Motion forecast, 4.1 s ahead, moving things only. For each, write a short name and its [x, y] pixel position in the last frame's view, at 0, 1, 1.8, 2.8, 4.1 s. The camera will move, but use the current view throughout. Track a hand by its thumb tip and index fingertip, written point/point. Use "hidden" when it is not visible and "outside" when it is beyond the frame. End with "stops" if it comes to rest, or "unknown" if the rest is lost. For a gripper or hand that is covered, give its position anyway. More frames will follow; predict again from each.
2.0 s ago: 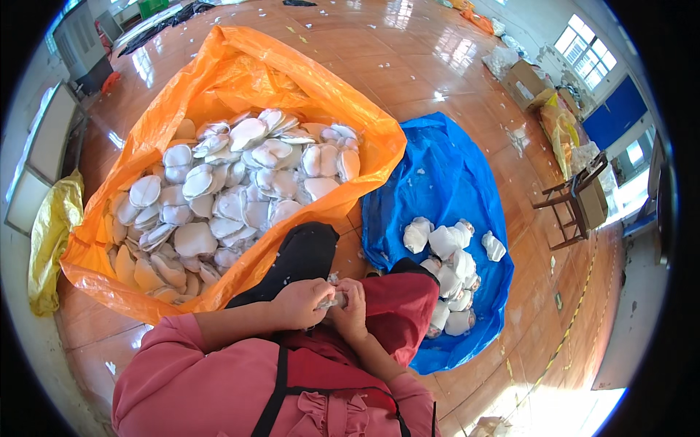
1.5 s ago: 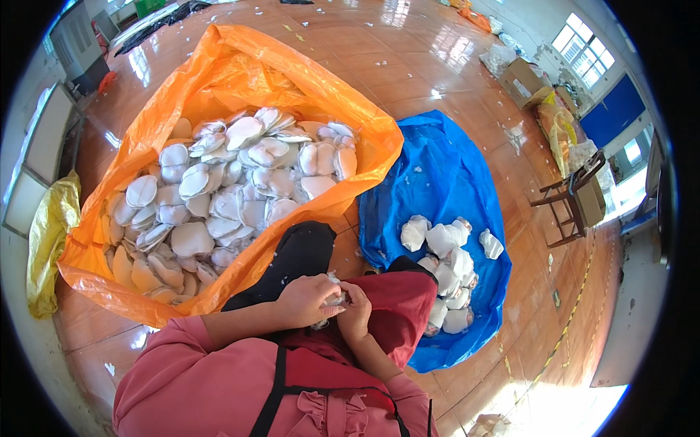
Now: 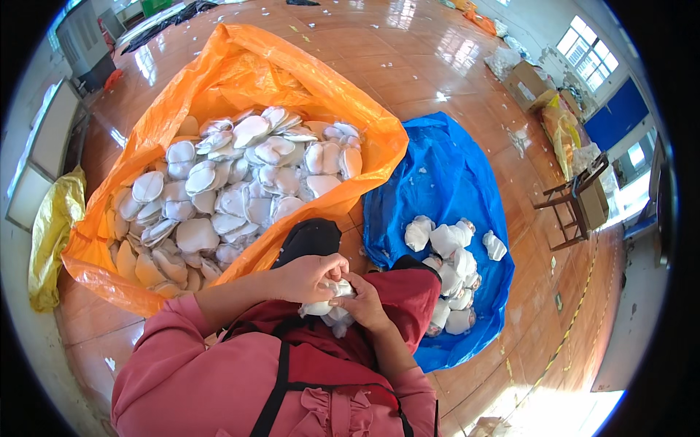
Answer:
white and grey plush doll skin: [331, 304] [334, 319] [336, 309] [344, 312] [339, 316]
left hand: [334, 290]/[342, 274] [328, 309]/[334, 304] [337, 287]/[341, 276] [339, 307]/[343, 288] [344, 297]/[354, 287]
right hand: [328, 304]/[331, 279] [338, 315]/[343, 300] [338, 300]/[346, 280] [351, 309]/[358, 292] [343, 301]/[358, 294]

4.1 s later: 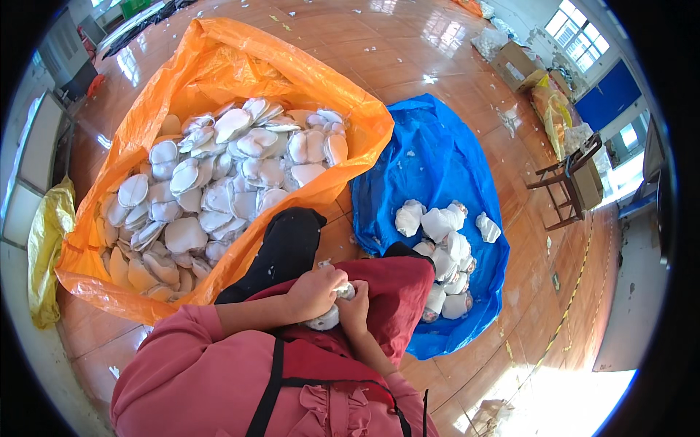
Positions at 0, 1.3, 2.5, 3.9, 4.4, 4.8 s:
white and grey plush doll skin: [330, 309] [322, 294] [343, 300] [359, 288] [358, 282] [363, 285]
left hand: [333, 290]/[343, 279] [326, 270]/[329, 258] [347, 287]/[341, 274] [343, 294]/[351, 281] [347, 293]/[350, 286] [352, 309]/[348, 303]
right hand: [334, 293]/[349, 285] [334, 297]/[346, 294] [364, 279]/[363, 272] [368, 297]/[355, 283] [373, 287]/[350, 277] [367, 284]/[356, 287]

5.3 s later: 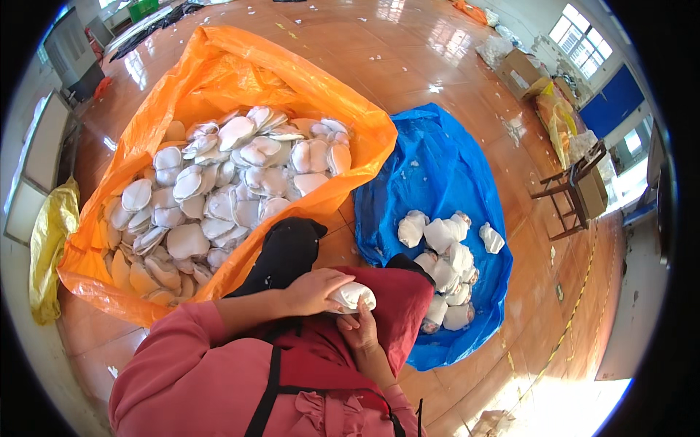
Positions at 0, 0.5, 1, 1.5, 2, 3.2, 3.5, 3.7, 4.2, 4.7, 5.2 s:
left hand: [341, 306]/[353, 280] [334, 310]/[335, 298] [334, 305]/[330, 295] [338, 305]/[348, 289] [337, 305]/[350, 292] [337, 299]/[349, 287] [331, 297]/[340, 289] [333, 298]/[341, 291] [331, 296]/[341, 290] [329, 297]/[338, 290] [330, 306]/[340, 298]
right hand: [362, 297]/[348, 296] [359, 310]/[345, 307] [349, 313]/[335, 301] [362, 306]/[342, 294] [363, 308]/[342, 302] [370, 302]/[356, 294] [368, 302]/[353, 296] [371, 301]/[354, 298] [375, 299]/[358, 294] [369, 304]/[356, 295] [355, 315]/[343, 301]

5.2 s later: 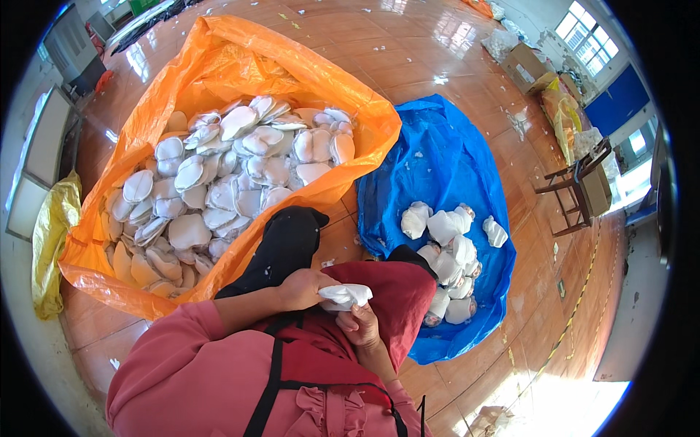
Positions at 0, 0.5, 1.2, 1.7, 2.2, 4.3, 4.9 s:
white and grey plush doll skin: [345, 297] [342, 286] [344, 272] [337, 269] [335, 280] [335, 285] [342, 287]
left hand: [331, 297]/[341, 289] [339, 271]/[341, 263] [332, 268]/[335, 230] [330, 276]/[328, 263] [337, 289]/[325, 276] [345, 271]/[341, 265] [349, 277]/[352, 271]
right hand: [357, 307]/[344, 292] [375, 283]/[374, 280] [359, 284]/[349, 272] [388, 284]/[378, 280] [347, 290]/[354, 274] [348, 293]/[351, 275] [360, 267]/[359, 261]

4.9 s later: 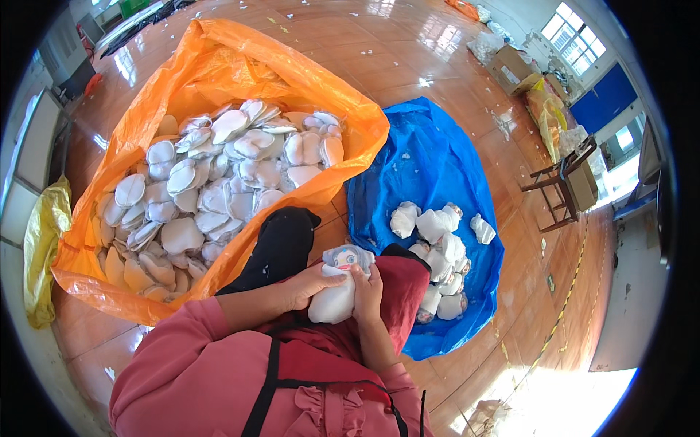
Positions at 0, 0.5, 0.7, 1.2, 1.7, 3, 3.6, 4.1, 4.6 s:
white and grey plush doll skin: [338, 284] [331, 262] [337, 257] [337, 244] [339, 244] [356, 276] [397, 305] [438, 229] [438, 229]
left hand: [345, 274]/[347, 268] [331, 241]/[340, 245] [334, 236]/[344, 239] [333, 235]/[335, 224] [342, 248]/[340, 226] [323, 288]/[324, 275] [314, 315]/[312, 310] [315, 331]/[320, 310] [312, 300]/[311, 278]
right hand: [355, 264]/[353, 258] [357, 271]/[347, 262] [361, 266]/[354, 261] [359, 273]/[350, 265] [349, 280]/[351, 266] [372, 294]/[368, 289] [411, 309]/[411, 308] [425, 291]/[426, 283] [389, 282]/[386, 271]

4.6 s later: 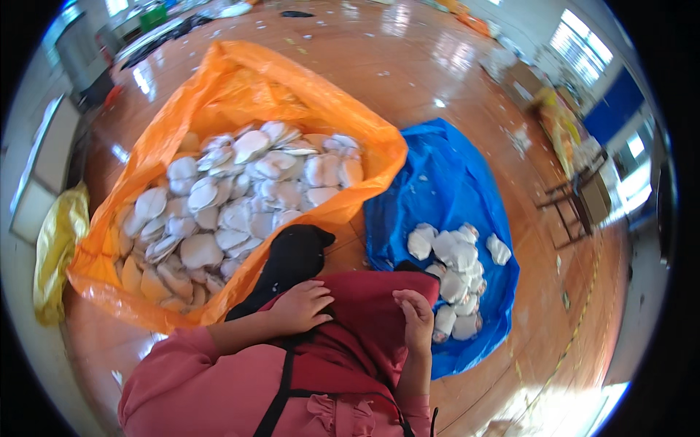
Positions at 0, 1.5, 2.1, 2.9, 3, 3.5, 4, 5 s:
large orange sack of white fabric pieces: [235, 186] [235, 186] [235, 186] [235, 186] [215, 193] stops
left hand: [330, 318]/[329, 297] [323, 344]/[335, 327] [267, 330]/[275, 320] [255, 294]/[247, 286] [254, 288]/[245, 270] [275, 302]/[269, 282] [294, 274]/[287, 257] [255, 310]/[262, 310]
right hand: [405, 302]/[403, 292] [365, 364]/[355, 344] [395, 383]/[391, 368] [447, 332]/[451, 329] [444, 315]/[450, 309] [426, 297]/[426, 293] stops

